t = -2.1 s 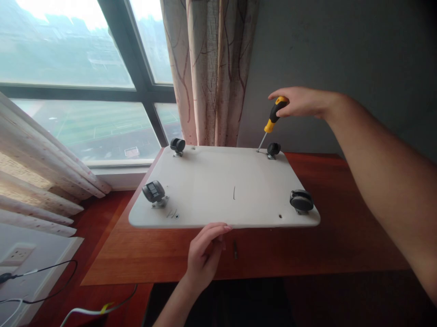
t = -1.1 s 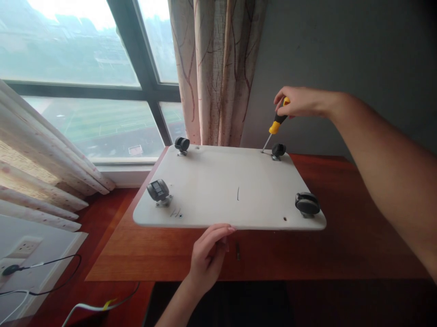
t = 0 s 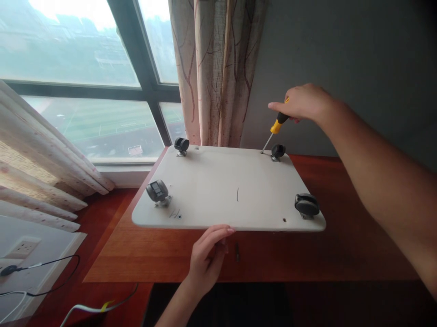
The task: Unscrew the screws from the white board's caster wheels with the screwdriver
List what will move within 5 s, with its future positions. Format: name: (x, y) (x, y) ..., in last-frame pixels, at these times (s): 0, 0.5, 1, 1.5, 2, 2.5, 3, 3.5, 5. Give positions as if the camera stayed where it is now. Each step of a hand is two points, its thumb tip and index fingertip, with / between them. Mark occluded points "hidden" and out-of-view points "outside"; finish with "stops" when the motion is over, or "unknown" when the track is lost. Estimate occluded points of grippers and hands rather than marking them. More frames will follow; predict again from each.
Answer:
yellow and black screwdriver: (277, 126) (275, 126) (277, 127) (276, 127) (278, 127) (279, 126) (278, 124) (279, 126) (311, 140)
long metal screw: (262, 153) (261, 153) (262, 153) (262, 153) (262, 153) (262, 153) (263, 152) (264, 153) (265, 259)
left hand: (221, 243)/(233, 234) (220, 244)/(232, 234) (221, 244)/(232, 234) (221, 244)/(233, 234) (221, 244)/(232, 234) (221, 244)/(233, 234) (220, 239)/(236, 236) (248, 168)/(257, 164) (243, 265)/(255, 263)
right hand: (268, 109)/(282, 112) (269, 109)/(278, 105) (273, 108)/(277, 104) (273, 108)/(276, 106) (273, 106)/(288, 104) (277, 108)/(286, 103) (278, 110)/(274, 99) (280, 114)/(273, 103) (328, 133)/(322, 113)

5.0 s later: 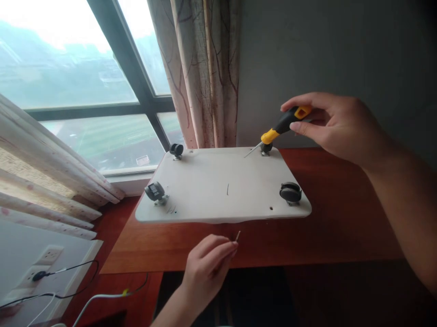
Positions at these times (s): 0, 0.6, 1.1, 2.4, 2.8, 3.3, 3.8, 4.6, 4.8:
yellow and black screwdriver: (274, 133) (249, 180) (252, 196) (128, 196) (132, 195) (133, 198) (143, 186) (147, 181) (147, 181)
long metal screw: (238, 236) (226, 241) stops
left hand: (229, 248)/(238, 245) (223, 249)/(229, 247) (216, 250)/(225, 245) (126, 197)/(126, 187) (131, 194)/(130, 184) (131, 199)/(132, 185) (143, 184)/(138, 168) (114, 158)/(131, 148) (121, 158)/(131, 148)
right hand: (286, 126)/(279, 109) (272, 181)/(261, 164) (274, 195)/(262, 176) unknown

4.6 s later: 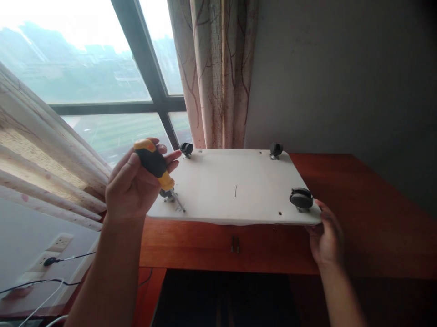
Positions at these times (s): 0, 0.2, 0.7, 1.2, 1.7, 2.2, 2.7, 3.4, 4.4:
left hand: (136, 153)/(151, 144) (142, 153)/(151, 144) (127, 149)/(152, 144) (155, 155)/(155, 151) (156, 160)/(155, 152) (144, 160)/(161, 151) (152, 164)/(161, 152) (124, 155)/(152, 149) (143, 162)/(150, 154)

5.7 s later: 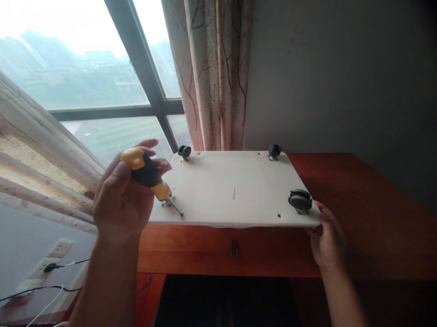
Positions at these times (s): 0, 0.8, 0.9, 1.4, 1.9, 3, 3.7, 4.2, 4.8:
yellow and black screwdriver: (156, 185) (155, 186) (155, 188) (152, 188) (148, 191) (113, 195) (135, 198) (140, 198) (142, 190)
long metal screw: (182, 214) (179, 215) (179, 215) (174, 218) (178, 217) (186, 221) (250, 250) (241, 251) (242, 252)
left hand: (128, 162)/(147, 154) (119, 166)/(145, 153) (117, 164)/(147, 154) (128, 169)/(145, 156) (129, 170)/(141, 158) (62, 163)/(101, 151) (101, 170)/(125, 160) (105, 170)/(127, 161) (99, 165)/(128, 150)
right hand: (319, 213)/(314, 205) (335, 225)/(333, 214) (345, 238)/(347, 224) (193, 229)/(195, 214) (170, 224)/(181, 211) (188, 222)/(184, 224) (255, 254)/(250, 254) (252, 257)/(241, 256) (283, 248)/(279, 241)

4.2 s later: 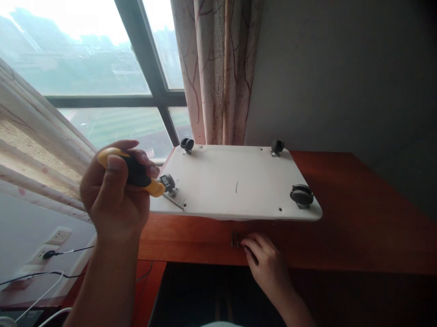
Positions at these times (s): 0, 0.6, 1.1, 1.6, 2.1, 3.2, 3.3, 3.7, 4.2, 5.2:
yellow and black screwdriver: (150, 184) (152, 177) (188, 125) (192, 119) (194, 120) stops
left hand: (117, 154)/(136, 146) (111, 148)/(138, 135) (190, 100)/(184, 92) (197, 102)/(191, 99) (199, 102)/(192, 100) (201, 103)/(194, 100) (202, 102)/(195, 99) (199, 106)/(196, 96) (207, 105)/(187, 98) (205, 103)/(193, 101)
right hand: (252, 248)/(241, 246) (282, 240)/(278, 233) (321, 212)/(317, 203) stops

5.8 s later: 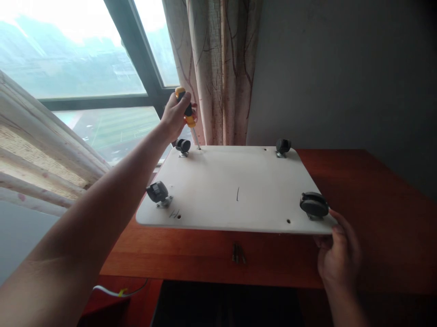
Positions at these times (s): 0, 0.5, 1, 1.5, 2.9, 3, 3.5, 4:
left hand: (191, 90)/(189, 98) (194, 90)/(188, 99) (197, 91)/(193, 98) (190, 83)/(193, 99) (196, 86)/(198, 99) (201, 93)/(196, 100) (198, 90)/(194, 95) (195, 91)/(190, 94)

